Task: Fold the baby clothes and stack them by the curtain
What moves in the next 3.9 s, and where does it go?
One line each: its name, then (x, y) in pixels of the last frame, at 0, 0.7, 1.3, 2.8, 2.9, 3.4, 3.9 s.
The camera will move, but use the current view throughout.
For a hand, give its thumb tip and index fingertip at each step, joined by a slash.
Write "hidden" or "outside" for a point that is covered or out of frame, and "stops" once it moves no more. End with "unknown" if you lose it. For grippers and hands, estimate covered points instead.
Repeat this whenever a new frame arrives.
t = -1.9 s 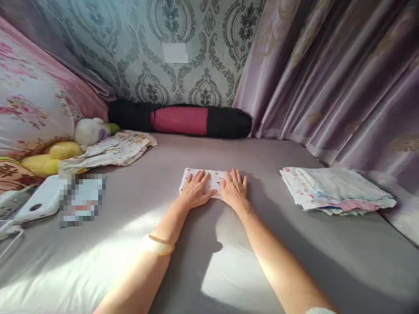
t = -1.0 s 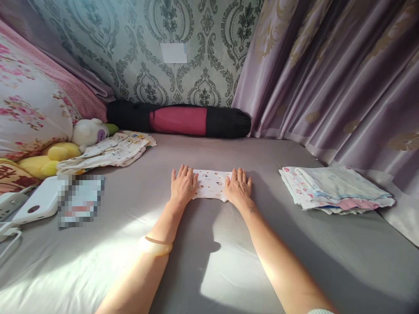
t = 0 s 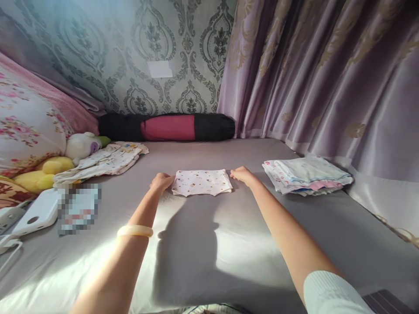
folded white printed baby garment: (202, 182) (203, 182) (204, 180) (318, 164) (320, 164) (313, 168) (313, 170)
left hand: (176, 178)/(173, 181) (184, 177)/(177, 179) (187, 173)/(180, 174) (298, 161)/(294, 164) (299, 162)/(294, 164) (295, 167)/(291, 170) (299, 168)/(293, 163)
right hand: (229, 173)/(231, 177) (224, 179)/(226, 180) (225, 177)/(227, 178) (347, 158)/(347, 155) (348, 157)/(347, 154) (345, 162)/(340, 157) (330, 157)/(329, 158)

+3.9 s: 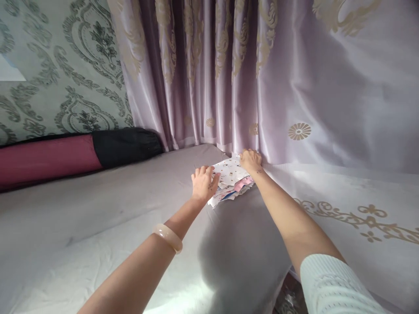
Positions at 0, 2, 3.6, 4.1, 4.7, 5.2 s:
white long-sleeved buttoned baby shirt: outside outside outside outside (27, 232) (41, 244)
left hand: (218, 174)/(215, 170) (62, 234)/(68, 234) outside outside (30, 186)/(30, 195) (60, 195)/(60, 207)
right hand: (242, 154)/(242, 155) (199, 177)/(196, 160) (105, 248)/(103, 245) (106, 247)/(102, 246) (107, 232)/(115, 216) (133, 207)/(135, 201)

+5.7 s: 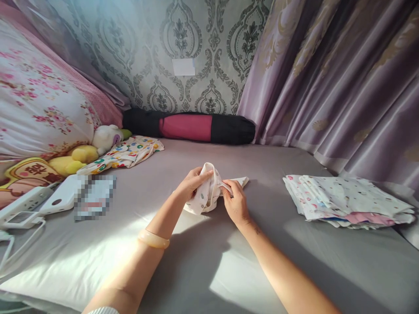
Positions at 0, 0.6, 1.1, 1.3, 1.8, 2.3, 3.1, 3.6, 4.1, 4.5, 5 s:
white long-sleeved buttoned baby shirt: (208, 190) (208, 190) (206, 195) (206, 198) (199, 191) (203, 198) (206, 174) (208, 167) (217, 170) (214, 171) (213, 158)
left hand: (215, 171)/(211, 173) (207, 198)/(204, 196) (202, 202)/(202, 200) (192, 196)/(193, 196) (164, 173)/(164, 171) (169, 152)/(168, 152) (177, 126)/(175, 130) (170, 141)/(166, 140) unknown
right hand: (223, 187)/(221, 183) (225, 186)/(221, 184) (222, 188)/(219, 187) (226, 188)/(223, 186) (243, 174)/(237, 169) (249, 160)/(246, 158) (251, 136)/(249, 139) (265, 153)/(255, 157) (263, 150)/(254, 151) (265, 143)/(256, 145) (255, 131)/(253, 135)

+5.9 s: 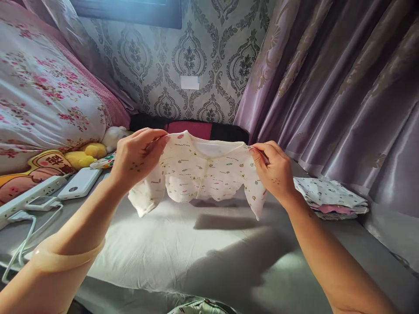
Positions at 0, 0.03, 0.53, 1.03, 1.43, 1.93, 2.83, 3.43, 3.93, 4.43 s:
white long-sleeved buttoned baby shirt: (204, 171) (203, 172) (203, 200) (204, 206) (204, 208) (206, 199) stops
left hand: (167, 140)/(169, 138) (165, 140)/(167, 138) (179, 152)/(180, 155) (189, 171)/(188, 174) (188, 171)/(187, 173) (189, 167)/(190, 168) unknown
right hand: (253, 151)/(248, 150) (255, 151)/(249, 150) (236, 160)/(235, 163) (229, 178)/(228, 179) (227, 179)/(227, 180) (227, 173)/(226, 174) (244, 183)/(243, 186) (256, 202)/(256, 205) (261, 186)/(263, 189) (264, 185)/(260, 184)

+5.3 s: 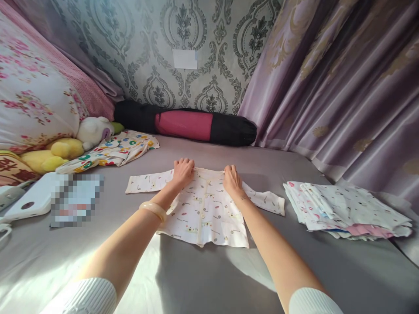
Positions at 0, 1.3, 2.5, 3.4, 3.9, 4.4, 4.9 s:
left hand: (190, 170)/(193, 169) (202, 220)/(206, 203) (198, 230)/(204, 232) (169, 204)/(161, 212) (170, 209)/(162, 216) (168, 215)/(155, 220) (169, 228)/(165, 221)
right hand: (230, 176)/(224, 172) (209, 216)/(209, 199) (213, 223)/(207, 208) (240, 208)/(243, 217) (236, 223)/(245, 230) (239, 226)/(250, 231) (241, 242)/(258, 246)

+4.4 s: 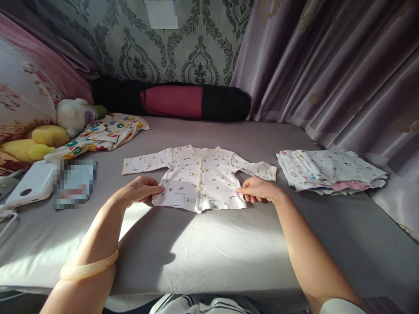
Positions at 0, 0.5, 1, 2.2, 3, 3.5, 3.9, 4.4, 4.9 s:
left hand: (168, 189)/(156, 194) (169, 198)/(165, 194) (165, 170)/(159, 177) (210, 187)/(209, 174) (209, 184)/(202, 169) (208, 183)/(199, 169) (205, 180)/(196, 166) (204, 181)/(195, 167) (211, 190)/(210, 176)
right hand: (235, 192)/(245, 196) (236, 205)/(252, 206) (238, 178)/(242, 188) (209, 160)/(216, 152) (217, 147)/(214, 147) (205, 147)/(205, 149) (191, 146)/(191, 145) (191, 146)/(190, 145) (233, 160)/(232, 154)

